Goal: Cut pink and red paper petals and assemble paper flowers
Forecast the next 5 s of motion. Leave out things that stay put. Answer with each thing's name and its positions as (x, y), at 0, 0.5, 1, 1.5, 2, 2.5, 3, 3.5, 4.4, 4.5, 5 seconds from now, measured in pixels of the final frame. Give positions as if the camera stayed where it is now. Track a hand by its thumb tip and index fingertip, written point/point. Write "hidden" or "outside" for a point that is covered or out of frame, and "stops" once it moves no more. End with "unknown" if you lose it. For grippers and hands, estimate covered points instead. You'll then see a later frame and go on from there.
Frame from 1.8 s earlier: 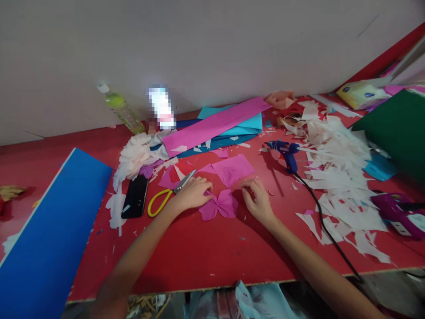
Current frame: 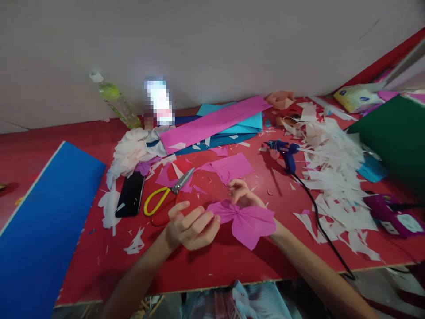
pink pleated paper flower: (242, 220) (241, 221) (240, 221) (239, 210) (229, 200) (224, 193) (232, 169) (238, 162) (234, 157) stops
scissors with yellow and red handles: (169, 192) (169, 192) (169, 192) (169, 192) (169, 192) (169, 192) (180, 183) (172, 191) (202, 176) stops
left hand: (213, 216)/(216, 226) (212, 219)/(215, 226) (213, 219)/(216, 227) (213, 216)/(216, 223) (207, 202)/(210, 196) (201, 190)/(206, 193) (181, 192)/(175, 185) (165, 207)/(159, 204) (198, 191)/(200, 176) (199, 190)/(200, 177) (200, 189)/(200, 180)
right hand: (235, 212)/(232, 206) (235, 214)/(230, 214) (236, 220)/(230, 216) (230, 218)/(230, 212) (227, 205)/(223, 188) (225, 196)/(221, 192) (232, 171)/(234, 171) (239, 163)/(243, 166) (235, 157)/(236, 157) stops

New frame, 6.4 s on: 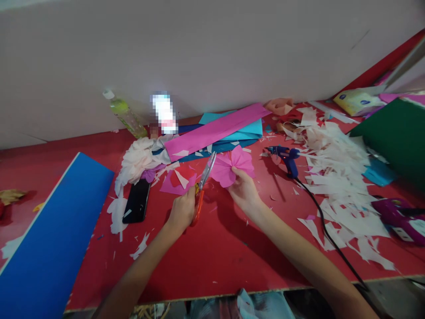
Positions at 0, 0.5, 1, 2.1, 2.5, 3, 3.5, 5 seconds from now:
pink pleated paper flower: (231, 166) (234, 167) (230, 178) (214, 188) (208, 185) (210, 184) (213, 185) (222, 172)
scissors with yellow and red handles: (201, 185) (188, 189) (182, 193) (169, 202) stops
left hand: (195, 198)/(196, 190) (182, 204)/(186, 189) (184, 200)/(175, 191) (206, 185)/(205, 184) (198, 185)/(197, 182) (194, 183)/(195, 183) (197, 183)/(198, 183) (183, 175)/(187, 174)
right hand: (231, 168)/(233, 167) (235, 170)/(237, 172) (230, 182)/(229, 180) (214, 185)/(212, 177) (224, 183)/(225, 181) (222, 176)/(224, 178) (223, 175)/(221, 179) (225, 174)/(223, 174)

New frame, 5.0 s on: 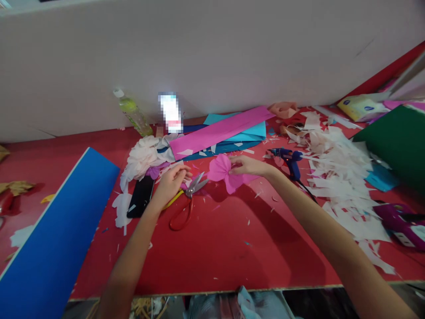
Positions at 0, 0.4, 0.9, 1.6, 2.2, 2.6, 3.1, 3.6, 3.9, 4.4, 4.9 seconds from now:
pink pleated paper flower: (225, 171) (240, 149) (240, 149) (240, 145) (238, 145) (236, 146) (236, 146) (234, 146) (232, 146) (228, 146) (226, 148)
scissors with yellow and red handles: (184, 196) (185, 194) (187, 199) (200, 180) (213, 170) (213, 169) (210, 171) (207, 174) (202, 177) stops
left hand: (187, 172)/(192, 172) (181, 201)/(179, 195) (189, 209)/(180, 203) (204, 190)/(208, 185) (211, 180)/(209, 175) (210, 180)/(208, 176) (208, 180)/(205, 178) (203, 183)/(201, 181) (198, 186)/(196, 183) (195, 185)/(196, 176) (196, 183)/(197, 172)
right hand: (228, 173)/(227, 173) (241, 153)/(242, 155) (242, 152)/(240, 155) (241, 148)/(240, 150) (238, 148)/(236, 150) (237, 149)/(238, 152) (236, 149)/(235, 152) (235, 149)/(236, 150) (234, 148)/(236, 150) (228, 148)/(230, 147) (226, 150)/(228, 150)

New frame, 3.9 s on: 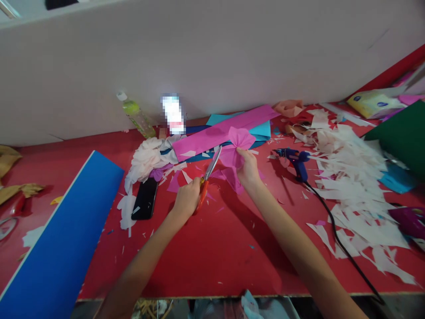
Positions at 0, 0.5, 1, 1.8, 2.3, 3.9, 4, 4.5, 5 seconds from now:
pink pleated paper flower: (236, 147) (232, 148) (229, 150) (228, 152) (228, 151) (219, 182) (219, 182) (223, 182) (223, 182)
scissors with yellow and red handles: (205, 179) (202, 178) (205, 177) (205, 176) (200, 179) (183, 188) stops
left hand: (201, 188)/(200, 185) (198, 187)/(199, 178) (199, 185)/(201, 174) (200, 184)/(199, 178) (194, 186)/(194, 182) (205, 177)/(207, 169) (203, 176)/(204, 172) (218, 185)/(218, 185) (220, 190)/(219, 191)
right hand: (237, 149)/(240, 151) (232, 149)/(234, 149) (230, 151)/(232, 152) (228, 153)/(230, 153) (229, 153)/(231, 153) (221, 170)/(219, 173) (226, 162)/(223, 165) (230, 191)/(229, 191) (228, 192)/(227, 192)

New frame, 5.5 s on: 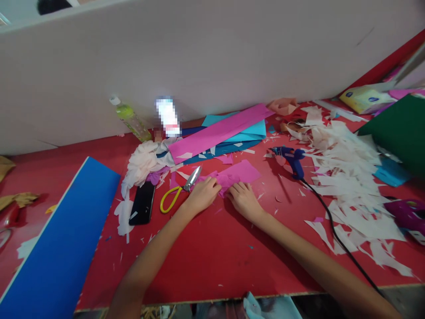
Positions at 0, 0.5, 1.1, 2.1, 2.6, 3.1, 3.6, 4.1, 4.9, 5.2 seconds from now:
pink pleated paper flower: (222, 183) (224, 183) (226, 183) (225, 184) (225, 185) (221, 185) (168, 153) (144, 154) (142, 159) (142, 159)
small pink paper rectangle: (243, 172) (243, 172) (243, 172) (243, 172) (243, 172) (243, 172) (243, 172) (243, 172) (241, 166) (236, 158)
left hand: (218, 191)/(218, 193) (221, 188)/(221, 190) (224, 187)/(222, 188) (216, 186)/(213, 185) (214, 187)/(214, 187) (209, 187)/(211, 187) (162, 157)/(163, 156) (145, 156)/(143, 155) (223, 167)/(224, 167) (217, 165)/(215, 166)
right hand: (229, 193)/(229, 196) (231, 188)/(230, 189) (231, 188)/(230, 191) (238, 186)/(236, 188) (239, 187)/(236, 188) (240, 187)/(236, 188) (242, 187)/(236, 188) (244, 183)/(239, 184) (265, 172)/(260, 172) (259, 173)/(263, 163)

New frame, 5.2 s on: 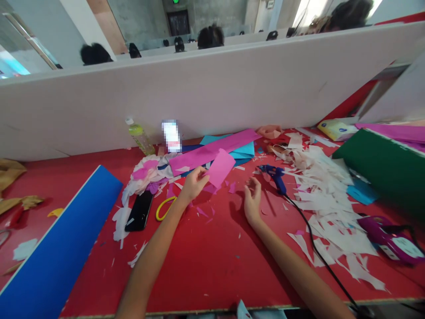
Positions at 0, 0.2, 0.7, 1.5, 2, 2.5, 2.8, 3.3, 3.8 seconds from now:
small pink paper rectangle: (220, 169) (220, 192) (220, 199) (231, 184) (226, 188) (227, 190) (226, 192) (222, 199) (219, 202)
red paper petal: hidden hidden hidden hidden hidden (175, 171) (195, 183) (215, 204) (218, 206)
left hand: (209, 177)/(207, 178) (211, 188)/(209, 189) (205, 195)/(202, 194) (193, 195)/(195, 196) (177, 184)/(175, 183) (170, 170)/(170, 170) (184, 179)/(184, 180) (206, 196)/(207, 195) (209, 204)/(213, 195)
right hand: (247, 187)/(250, 178) (235, 193)/(246, 173) (230, 193)/(229, 194) (243, 186)/(241, 186) (239, 186)/(236, 186) (238, 187)/(235, 187) (238, 187)/(235, 187) (230, 194)/(228, 193) (228, 198)/(225, 202)

